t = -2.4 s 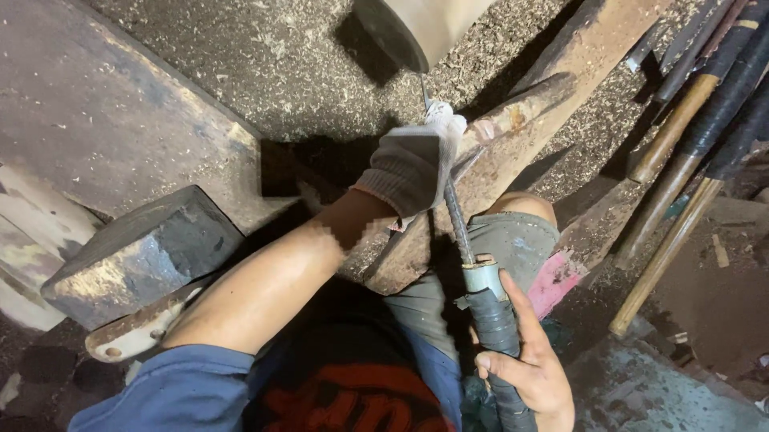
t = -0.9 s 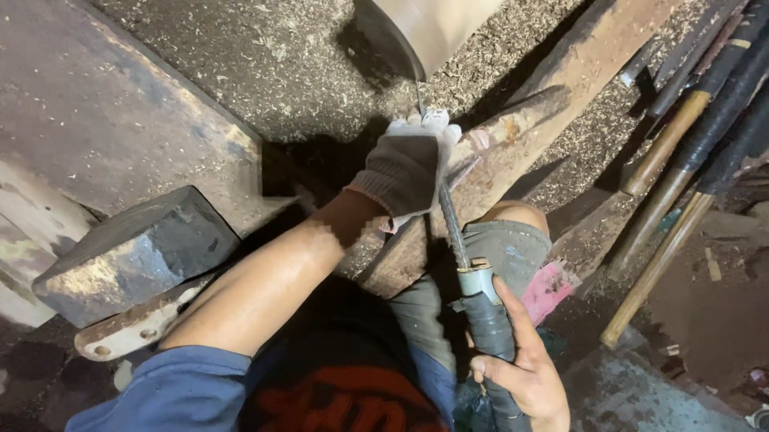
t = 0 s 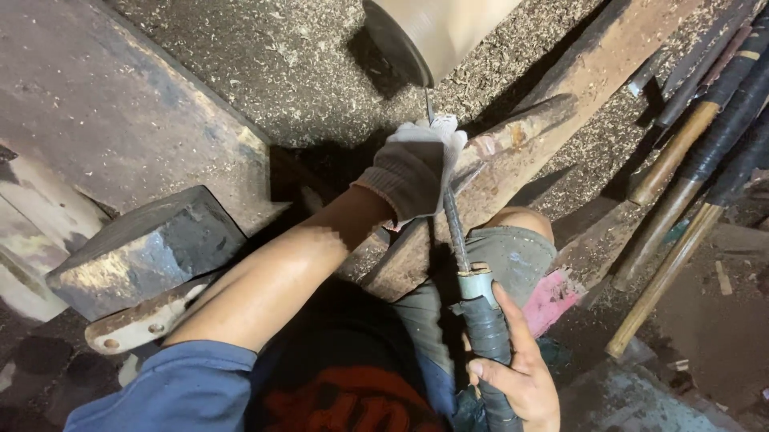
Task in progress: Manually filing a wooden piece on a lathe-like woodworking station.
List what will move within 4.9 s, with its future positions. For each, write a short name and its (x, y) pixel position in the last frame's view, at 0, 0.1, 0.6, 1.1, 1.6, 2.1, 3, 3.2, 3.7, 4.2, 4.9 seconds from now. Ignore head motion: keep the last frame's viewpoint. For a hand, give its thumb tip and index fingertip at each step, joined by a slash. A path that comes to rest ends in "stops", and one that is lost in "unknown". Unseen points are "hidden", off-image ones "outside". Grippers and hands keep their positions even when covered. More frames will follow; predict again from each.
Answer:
long turning chisel with black wrapped handle and pale blue collar: (476, 284) (474, 285) (480, 281) (485, 279) (489, 273) (492, 271) (489, 276) (488, 277) (485, 275) (484, 271) (479, 271)
left hand: (446, 168)/(454, 148) (450, 162)/(454, 148) (452, 178)/(449, 163) (443, 178)/(449, 154) (452, 171)/(453, 154) (453, 164)/(447, 154) (459, 180)/(453, 155) (453, 167)/(449, 145) (461, 159)/(455, 156) (451, 172)/(446, 163) (457, 179)/(449, 157)
right hand: (473, 370)/(495, 290) (473, 370)/(494, 290) (484, 371)/(500, 288) (485, 365)/(504, 286) (492, 358)/(506, 282) (495, 354)/(506, 277) (492, 365)/(506, 286) (494, 364)/(507, 285) (493, 361)/(501, 283) (489, 358)/(501, 281) (488, 348)/(493, 281)

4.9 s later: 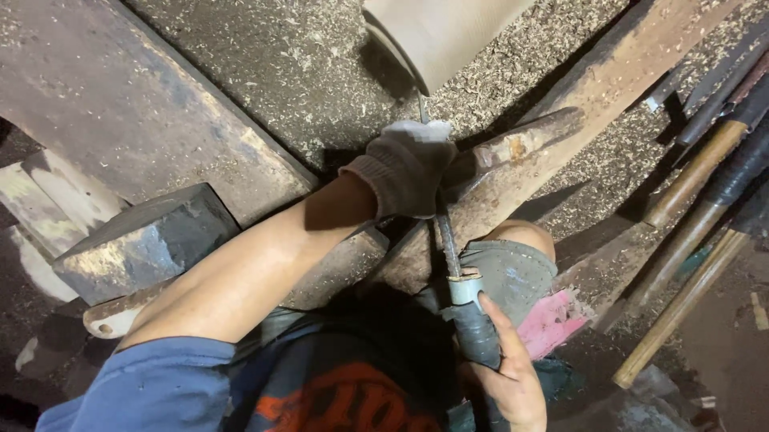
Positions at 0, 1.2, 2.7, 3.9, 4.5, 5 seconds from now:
left hand: (446, 193)/(440, 169) (435, 189)/(435, 170) (428, 173)/(438, 156) (426, 192)/(424, 178) (430, 181)/(428, 171) (427, 186)/(422, 167)
right hand: (471, 370)/(482, 301) (474, 371)/(483, 299) (463, 386)/(476, 306) (466, 370)/(480, 299) (470, 360)/(481, 293) (471, 361)/(480, 284)

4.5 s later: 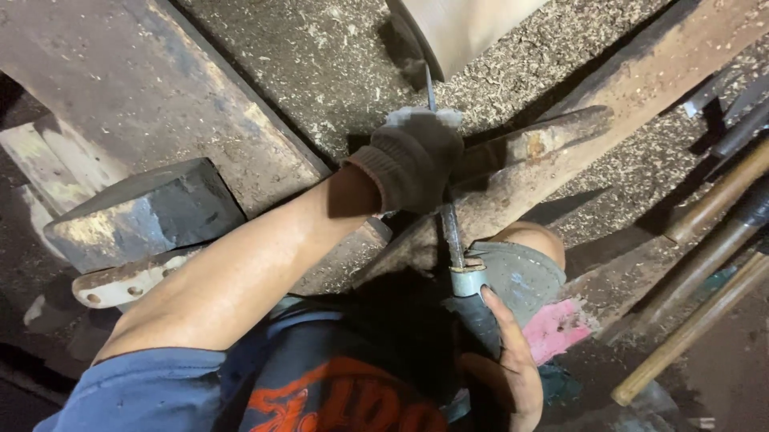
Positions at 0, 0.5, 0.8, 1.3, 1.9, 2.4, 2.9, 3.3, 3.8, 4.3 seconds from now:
long turning chisel with black wrapped handle and pale blue collar: (469, 281) (462, 275) (461, 275) (469, 273) (470, 273) (465, 270) (449, 288) (441, 288) (447, 286) (449, 281)
left hand: (437, 172)/(436, 161) (433, 177)/(429, 157) (423, 179)/(420, 160) (437, 168)/(436, 155) (439, 162)/(440, 147) (446, 162)/(434, 146) (435, 173)/(447, 150) (424, 158)/(423, 150) (427, 149)/(423, 151) (421, 156)/(425, 146)
right hand: (461, 362)/(480, 293) (462, 363)/(480, 285) (463, 364)/(479, 288) (467, 362)/(483, 288) (469, 359)/(483, 287) (466, 355)/(481, 284) (447, 380)/(470, 299) (439, 386)/(462, 303) (452, 380)/(465, 304) (453, 373)/(466, 297)

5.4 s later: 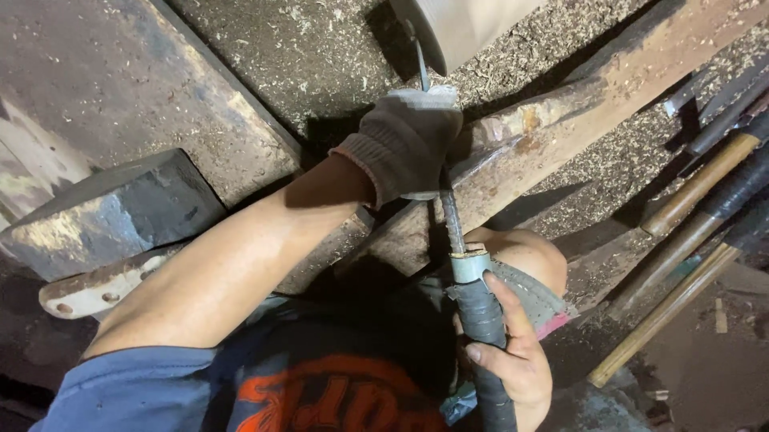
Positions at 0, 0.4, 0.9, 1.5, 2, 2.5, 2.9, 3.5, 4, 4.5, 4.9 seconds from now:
long turning chisel with black wrapped handle and pale blue collar: (469, 266) (467, 263) (467, 263) (465, 261) (464, 258) (473, 251) (464, 242) (482, 261) (558, 289) (571, 293) (581, 302)
long wooden tool-rest bar with holes: (380, 172) (380, 172) (380, 172) (380, 172) (380, 172) (380, 172) (380, 172) (380, 172) (380, 172) (380, 172) (308, 179)
left hand: (436, 158)/(438, 138) (437, 146)/(434, 136) (449, 131)/(437, 125) (431, 151)/(434, 136) (425, 148)/(427, 133) (442, 155)/(439, 132) (447, 160)/(443, 134) (431, 133)/(434, 81) outside/(391, 12) (410, 19)/(405, 10) (251, 185)/(270, 170)
right hand: (470, 354)/(484, 278) (472, 352)/(484, 279) (463, 347)/(482, 277) (472, 344)/(481, 273) (468, 347)/(479, 277) (463, 336)/(477, 272) (469, 323)/(479, 252) (496, 335)/(510, 268) (564, 346)/(586, 297) (565, 357)/(597, 305) (586, 374)/(598, 330)

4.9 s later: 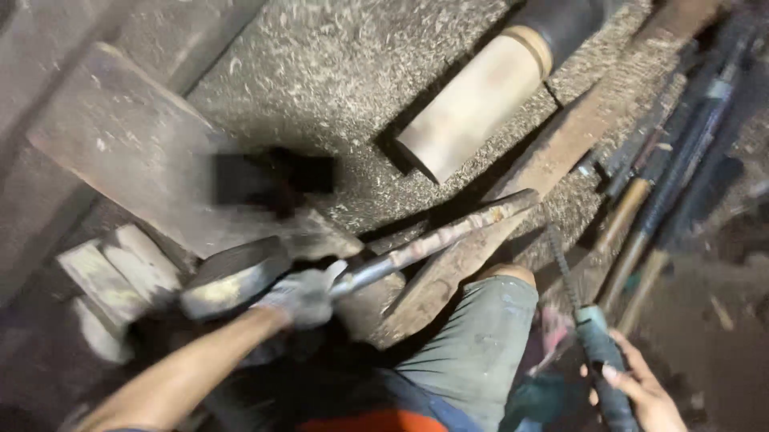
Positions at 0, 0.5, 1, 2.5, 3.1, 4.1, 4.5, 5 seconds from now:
long turning chisel with black wrapped handle and pale blue collar: (590, 319) outside (463, 369) (428, 311) (439, 307) (449, 302) stops
long wooden tool-rest bar with holes: (361, 276) (377, 218) (409, 262) (445, 256) stops
left hand: (322, 290)/(329, 274) (332, 217)/(343, 193) (329, 267)/(349, 226) (428, 242)/(455, 211) (431, 240)/(456, 207) (428, 239)/(443, 200) (423, 238)/(435, 204) (426, 233)/(439, 203)
right hand: (610, 380)/(611, 340) outside outside/(466, 385) (413, 394)/(426, 340) (438, 392)/(437, 330) (468, 379)/(453, 318) (468, 374)/(450, 316) (470, 372)/(450, 314)

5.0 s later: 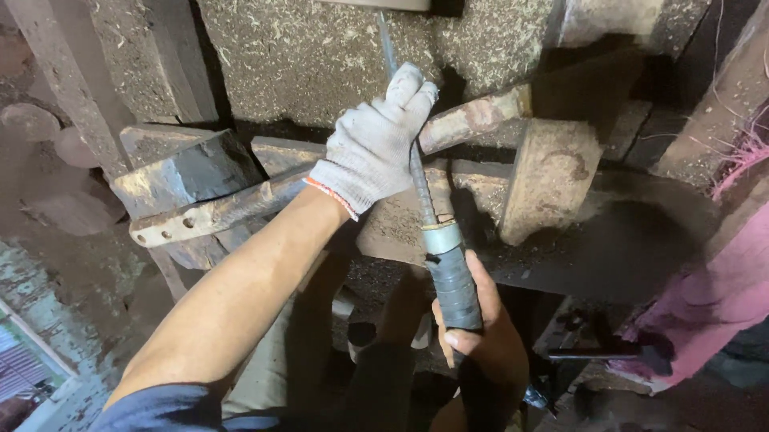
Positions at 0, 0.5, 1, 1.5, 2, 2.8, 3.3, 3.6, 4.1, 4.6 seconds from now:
long turning chisel with black wrapped handle and pale blue collar: (441, 236) (436, 232) (436, 239) (424, 243) (432, 242) (440, 237) (433, 235) (432, 236) (420, 238) (409, 235)
left hand: (413, 136)/(429, 85) (408, 144)/(426, 84) (417, 143)/(440, 88) (415, 146)/(439, 100) (413, 145)/(435, 102) (415, 148)/(425, 102) (412, 147)/(426, 103) (417, 134)/(428, 101) (426, 126)/(433, 107) (425, 114)/(427, 99)
right hand: (452, 339)/(471, 257) (449, 336)/(467, 254) (435, 345)/(464, 264) (410, 346)/(443, 273) (433, 347)/(461, 268) (455, 337)/(473, 256) (448, 335)/(462, 256) (437, 341)/(462, 260) (411, 339)/(443, 266) (390, 334)/(427, 269)

